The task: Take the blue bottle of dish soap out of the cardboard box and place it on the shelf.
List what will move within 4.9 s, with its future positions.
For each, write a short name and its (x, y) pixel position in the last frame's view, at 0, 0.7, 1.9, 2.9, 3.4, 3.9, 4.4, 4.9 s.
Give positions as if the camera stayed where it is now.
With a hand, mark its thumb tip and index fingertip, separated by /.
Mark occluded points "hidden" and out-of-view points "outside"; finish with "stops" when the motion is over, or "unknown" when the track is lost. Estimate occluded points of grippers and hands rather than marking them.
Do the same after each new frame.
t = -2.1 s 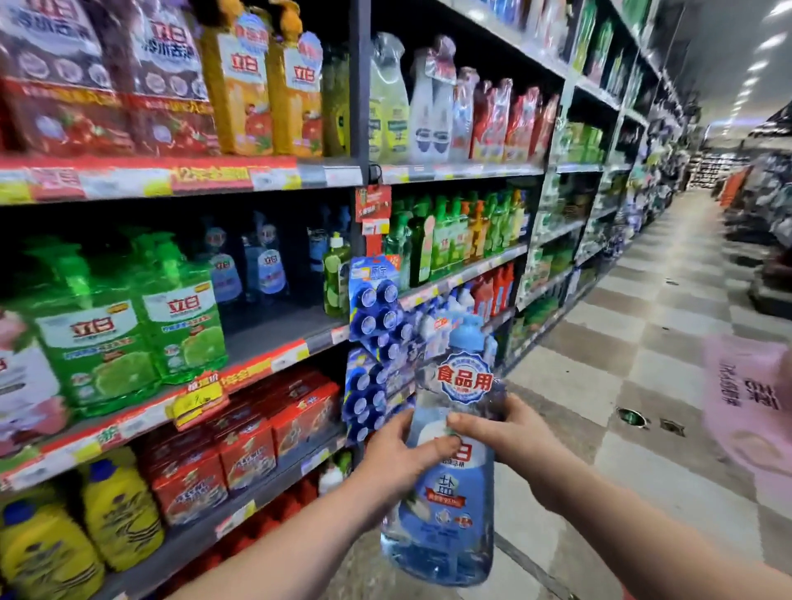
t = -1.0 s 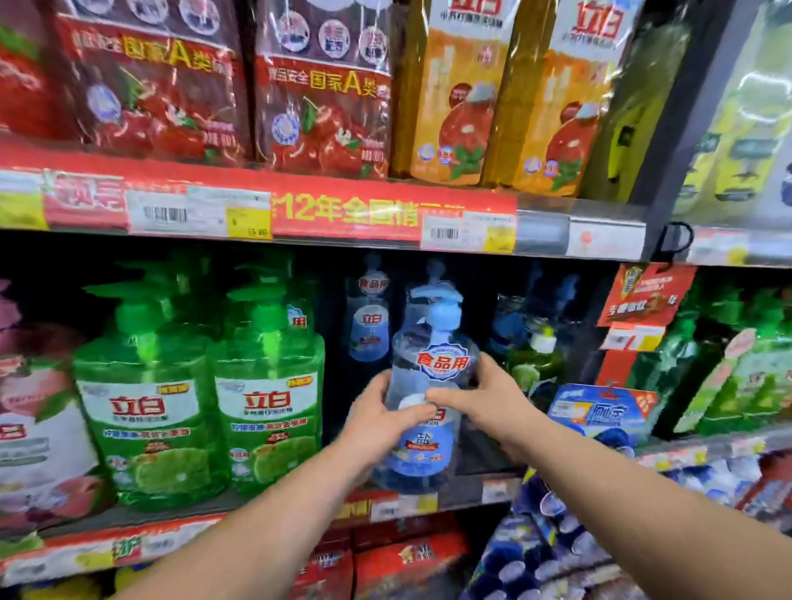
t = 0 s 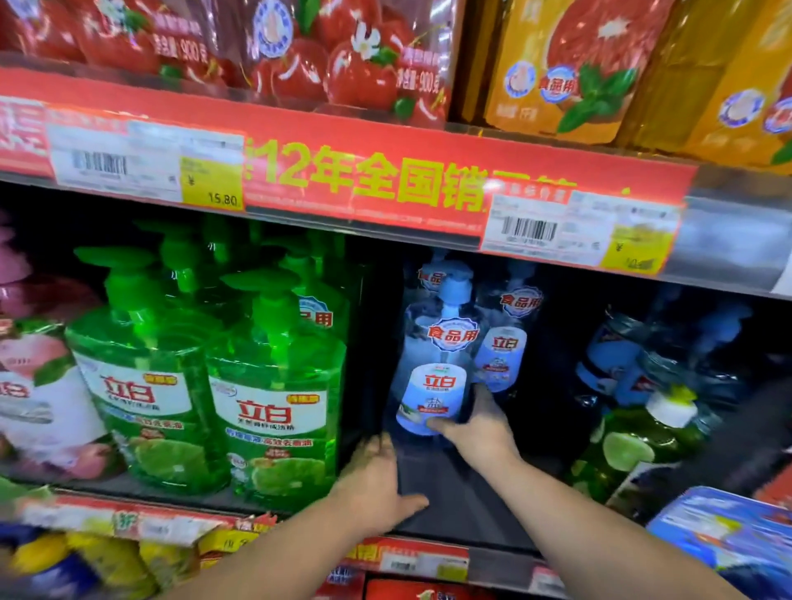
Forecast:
blue dish soap pump bottle: (436, 364) (428, 338) (424, 339) (424, 339) (424, 339) hidden hidden hidden
left hand: (427, 497)/(381, 424) (421, 506)/(387, 431) (425, 506)/(389, 435) outside unknown
right hand: (427, 424)/(460, 395) (421, 383)/(452, 373) (452, 405)/(473, 381) outside unknown

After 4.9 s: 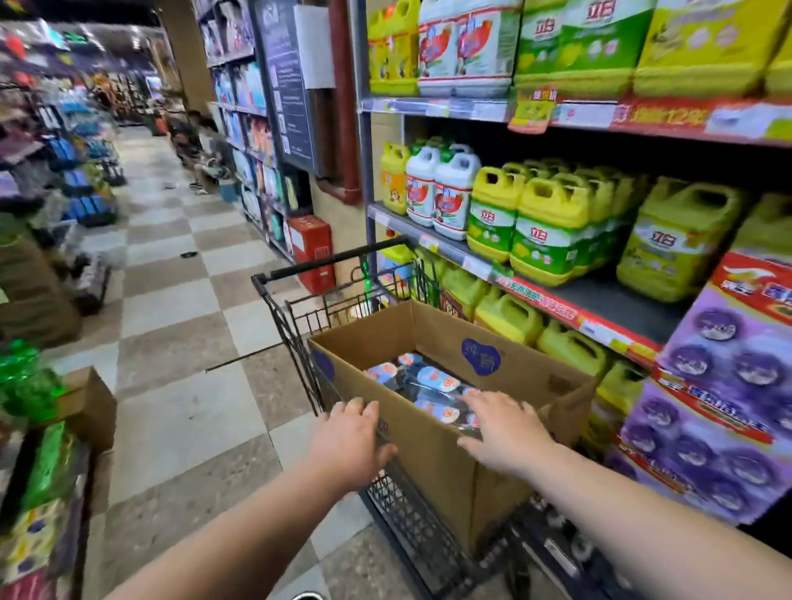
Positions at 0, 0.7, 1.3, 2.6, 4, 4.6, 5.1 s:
blue dish soap pump bottle: (439, 412) (439, 412) (443, 416) (445, 382) hidden hidden hidden
left hand: (397, 440)/(377, 393) (434, 371)/(434, 353) (428, 416)/(435, 402) (437, 395)/(443, 393) unknown
right hand: (453, 434)/(458, 392) (470, 392)/(487, 382) (457, 424)/(480, 444) (464, 371)/(477, 384) unknown

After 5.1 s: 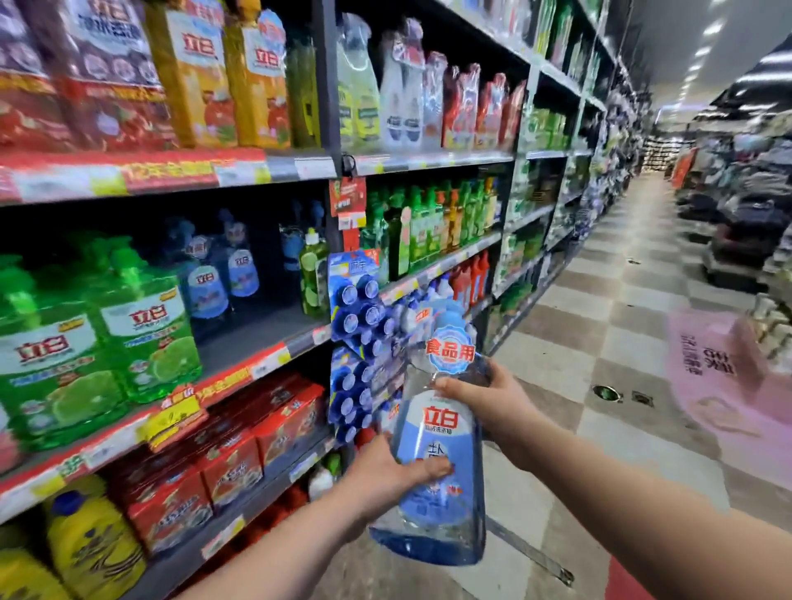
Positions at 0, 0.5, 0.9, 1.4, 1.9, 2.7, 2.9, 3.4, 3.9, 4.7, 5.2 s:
blue dish soap pump bottle: (437, 452) (337, 374) (281, 315) (255, 300) (254, 292) (256, 285) (256, 279) (254, 277) (247, 282) stops
left hand: (447, 466)/(439, 455) (355, 375)/(344, 366) (291, 308)/(268, 306) (271, 306)/(247, 303) (257, 311)/(233, 305) (258, 348)/(229, 337) (258, 350)/(228, 337) (257, 344)/(231, 339) (259, 330)/(240, 322) (294, 469)/(253, 460) outside
right hand: (432, 388)/(450, 365) (330, 323)/(337, 309) (267, 275)/(279, 255) (254, 277)/(254, 248) (237, 297)/(263, 273) (255, 293)/(263, 271) (250, 289)/(267, 263) (251, 287)/(269, 262) (275, 314)/(265, 288) (329, 419)/(303, 392) outside

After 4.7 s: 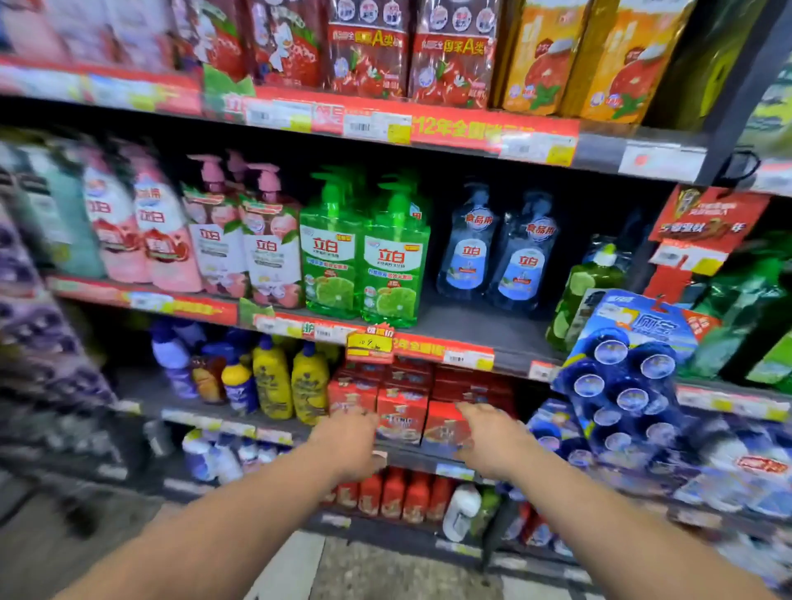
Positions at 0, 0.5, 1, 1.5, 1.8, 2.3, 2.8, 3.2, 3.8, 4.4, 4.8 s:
left hand: (386, 458)/(374, 417) (51, 587)/(45, 538) outside outside outside outside outside outside outside outside outside
right hand: (449, 450)/(455, 402) (172, 541)/(179, 468) outside outside outside outside outside outside outside outside outside

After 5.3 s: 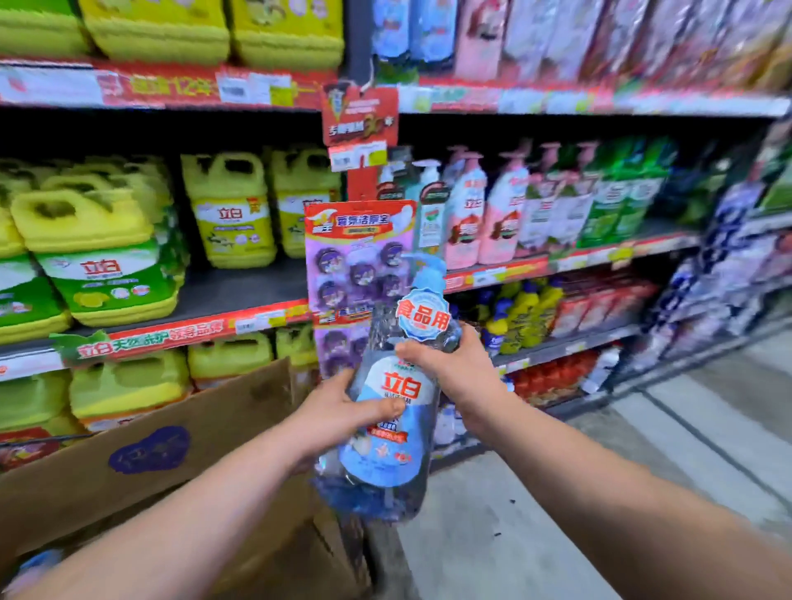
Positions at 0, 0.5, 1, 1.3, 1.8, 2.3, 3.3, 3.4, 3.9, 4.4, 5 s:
blue dish soap pump bottle: hidden hidden (658, 174) (658, 174) (658, 174) (658, 174) (658, 174) (658, 174) (645, 156) (636, 153) (647, 156)
blue dish soap pump bottle: (390, 406) (712, 434) (761, 343) (755, 327) (768, 280) (713, 237) (633, 200) (635, 199) (629, 203) (630, 206) (625, 208)
left hand: (399, 407)/(391, 390) (744, 439)/(724, 419) (789, 334)/(773, 324) (778, 317)/(762, 310) outside/(778, 265) (728, 231)/(720, 225) (650, 206)/(640, 193) (656, 201)/(640, 193) stops
right hand: (394, 351)/(417, 330) (741, 376)/(761, 362) (786, 298)/outside (776, 287)/outside (784, 248)/(784, 247) (725, 205)/(726, 197) (652, 186)/(649, 169) (653, 173)/(650, 167) (629, 153)/(628, 143) (622, 149)/(615, 143) (638, 153)/(627, 146)

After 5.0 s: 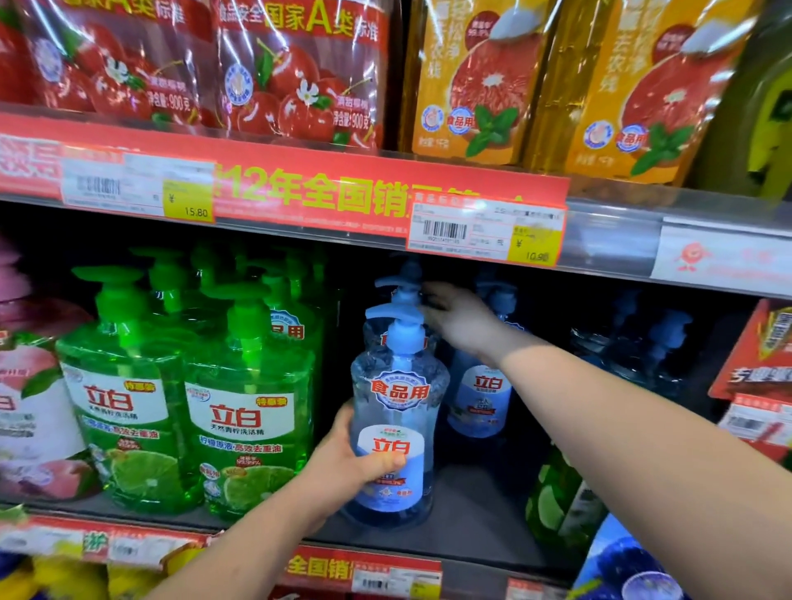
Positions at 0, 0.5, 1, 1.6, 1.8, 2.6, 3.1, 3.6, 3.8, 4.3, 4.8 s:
blue dish soap pump bottle: (483, 381) (483, 373) (485, 394) (484, 398) (494, 395) (494, 395) (494, 395) hidden hidden hidden hidden
blue dish soap pump bottle: (395, 430) (394, 431) (392, 429) (390, 431) (391, 432) (390, 428) (372, 438) (372, 438) (372, 438) hidden hidden
left hand: (406, 462)/(380, 410) (399, 459)/(377, 409) (400, 459)/(367, 403) (396, 473)/(372, 410) (394, 474)/(370, 410) (394, 477)/(362, 406) (317, 532)/(283, 491) outside unknown
right hand: (405, 309)/(410, 288) (474, 301)/(499, 290) (479, 323)/(504, 293) (478, 324)/(506, 287) (450, 319)/(456, 288) (404, 361)/(402, 345) (375, 451)/(371, 376) outside unknown

